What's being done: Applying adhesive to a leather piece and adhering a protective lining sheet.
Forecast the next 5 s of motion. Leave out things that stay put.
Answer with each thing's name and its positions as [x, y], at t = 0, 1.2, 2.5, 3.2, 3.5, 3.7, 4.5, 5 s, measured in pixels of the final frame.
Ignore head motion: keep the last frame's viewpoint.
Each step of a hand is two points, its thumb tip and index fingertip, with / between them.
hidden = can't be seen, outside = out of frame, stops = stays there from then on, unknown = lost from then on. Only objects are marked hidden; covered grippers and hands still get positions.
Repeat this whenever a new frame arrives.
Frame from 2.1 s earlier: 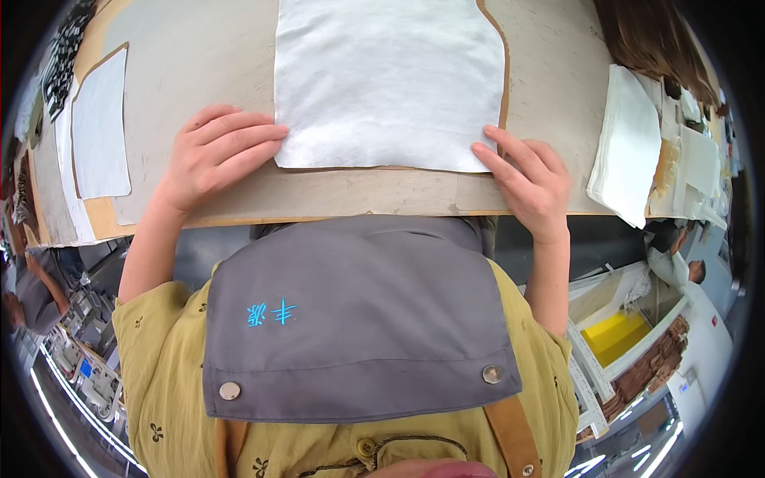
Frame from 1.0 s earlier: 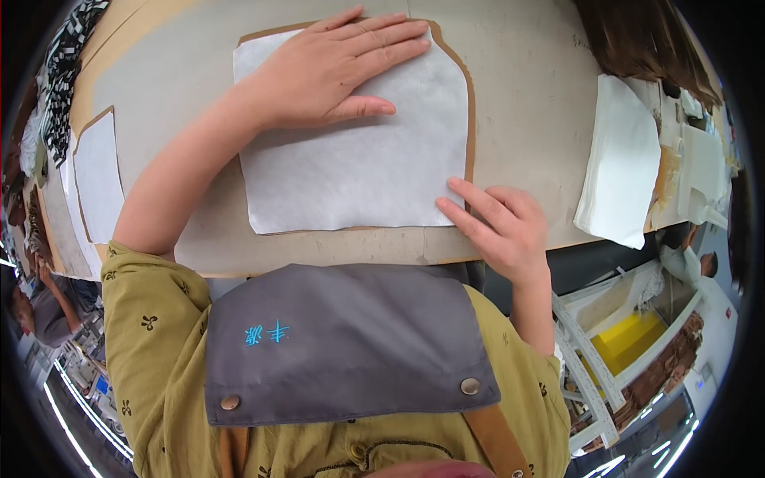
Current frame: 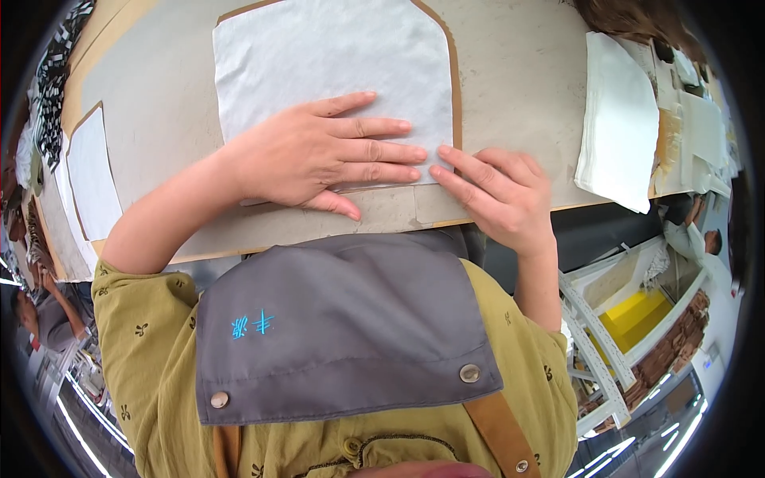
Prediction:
right hand: [467, 186]/[444, 167] [459, 193]/[445, 177] [465, 184]/[451, 169] [466, 180]/[454, 162] [466, 183]/[454, 163] [462, 192]/[457, 161] [397, 244]/[356, 184] [305, 114]/[275, 37]

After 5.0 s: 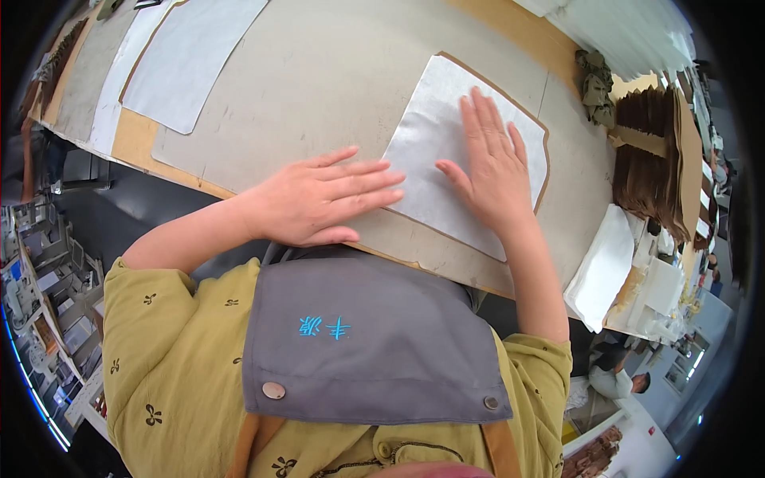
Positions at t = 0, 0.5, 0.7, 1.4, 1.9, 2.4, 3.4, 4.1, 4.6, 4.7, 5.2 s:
left hand: [359, 247]/[395, 191] [434, 170]/[443, 101] [429, 130]/[429, 60] [421, 138]/[430, 74] [421, 128]/[424, 66] [406, 154]/[407, 87] [381, 237]/[393, 166] [368, 234]/[377, 179] [376, 247]/[380, 187] [378, 247]/[383, 187] [379, 246]/[387, 191]
right hand: [440, 164]/[467, 101] [456, 186]/[490, 135] [458, 183]/[494, 131] [475, 162]/[530, 133] [464, 182]/[525, 160] [415, 208]/[479, 173] [420, 261]/[470, 220] [411, 230]/[466, 177] [463, 215]/[528, 193] [444, 217]/[509, 180] [479, 177]/[528, 143]

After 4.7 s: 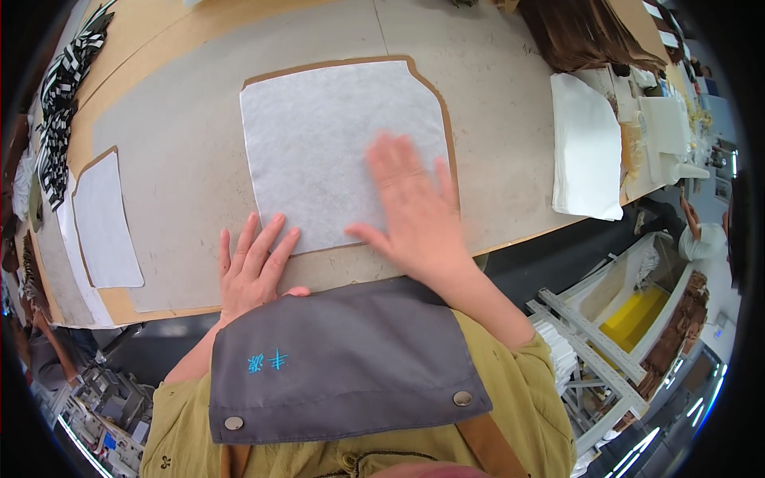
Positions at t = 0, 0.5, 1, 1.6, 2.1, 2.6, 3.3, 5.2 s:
left hand: [314, 288]/[290, 231] [316, 285]/[295, 232] [313, 285]/[305, 232] [304, 279]/[302, 229] [328, 273]/[310, 223] [322, 266]/[304, 227] [309, 111]/[282, 72] [275, 70]/[276, 79]
right hand: [361, 220]/[399, 140] [373, 156]/[399, 85] [347, 139]/[360, 65] [285, 181]/[251, 123] [369, 154]/[376, 83] [410, 198]/[431, 129] [435, 190]/[455, 129] [431, 194]/[446, 149]

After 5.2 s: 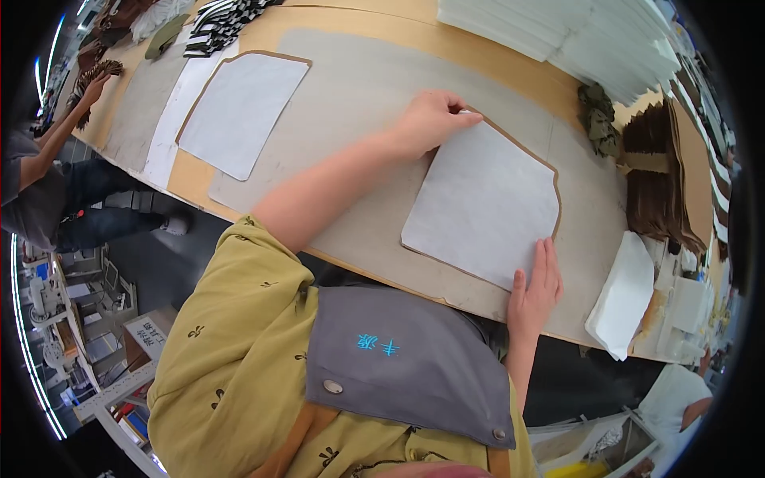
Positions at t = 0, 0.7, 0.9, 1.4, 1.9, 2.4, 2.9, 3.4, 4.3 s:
brown leather panel with white lining sheet: [485, 200] [481, 199] [480, 198] [490, 200] [480, 180] [479, 181] [482, 183] [445, 209] [448, 210]
left hand: [479, 118]/[468, 122] [474, 114]/[469, 120] [475, 112]/[466, 124] [461, 140]/[464, 143] [401, 117]/[416, 116] [390, 118]/[403, 120] [381, 124]/[396, 119] [422, 139]/[438, 119] [507, 150]/[503, 158]
right hand: [518, 268]/[541, 243] [524, 265]/[543, 240] [525, 264]/[543, 239] [531, 262]/[561, 241] [541, 236]/[534, 232] [545, 240]/[538, 247] [545, 248]/[539, 253] [507, 243]/[515, 259] [515, 183]/[518, 177]

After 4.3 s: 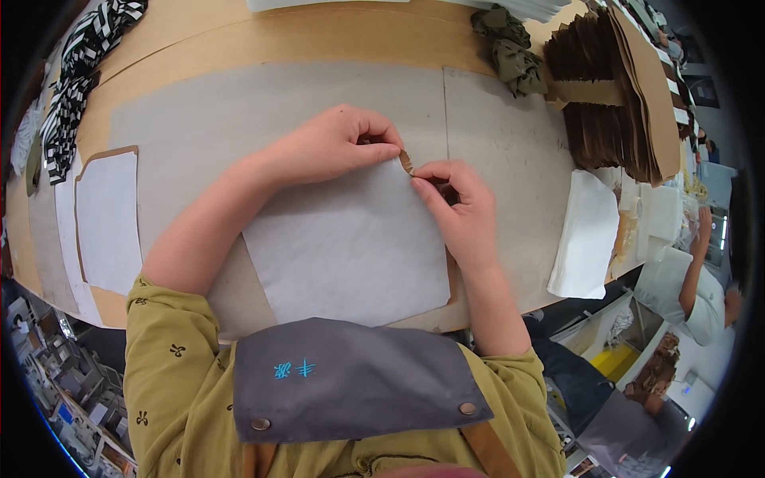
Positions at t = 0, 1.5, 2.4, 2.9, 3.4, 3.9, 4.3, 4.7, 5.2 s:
left hand: [394, 150]/[394, 156] [373, 179]/[395, 155] [372, 277]/[390, 199] [375, 272]/[388, 199] [378, 272]/[389, 193] [444, 292]/[451, 203] [404, 250]/[360, 168] [341, 218]/[283, 161] [356, 210]/[316, 146]
right hand: [417, 184]/[419, 176] [425, 176]/[425, 166] [423, 194]/[418, 176] [431, 188]/[420, 173] [429, 196]/[426, 167] [407, 265]/[425, 210] [407, 257]/[426, 200] [407, 254]/[429, 196] [410, 252]/[423, 199]

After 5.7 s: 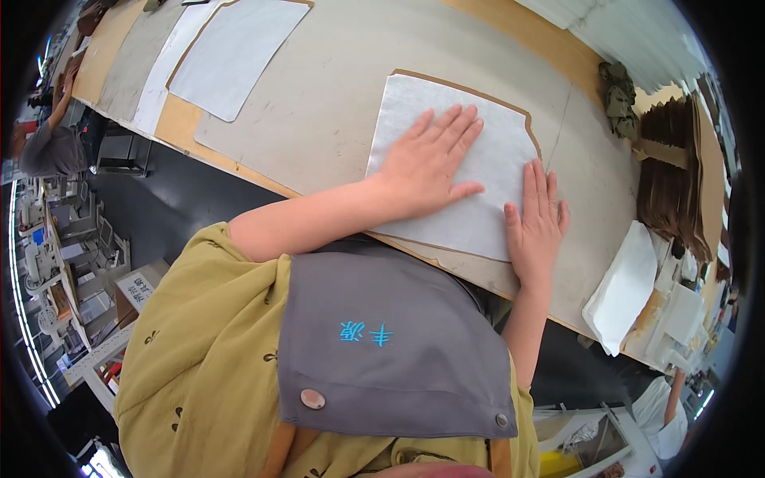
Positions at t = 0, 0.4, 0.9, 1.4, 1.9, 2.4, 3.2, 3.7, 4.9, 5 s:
brown leather panel with white lining sheet: [453, 165] [453, 165] [453, 165] [453, 165] [453, 165] [453, 165] [455, 168] [471, 158] stops
left hand: [472, 167]/[465, 103] [445, 135]/[425, 77] [370, 129]/[343, 78] [349, 251]/[385, 222] [342, 243]/[377, 220] [377, 112]/[395, 70] [431, 89]/[431, 78] [498, 113]/[504, 106] [495, 119]/[515, 115] [493, 121]/[515, 117]
right hand: [504, 201]/[528, 166] [507, 196]/[531, 161] [509, 193]/[531, 158] [504, 197]/[535, 159] [450, 242]/[502, 204] [477, 255]/[523, 218] [476, 256]/[510, 224] [499, 251]/[527, 223] [509, 168]/[523, 137] [510, 168]/[524, 137]

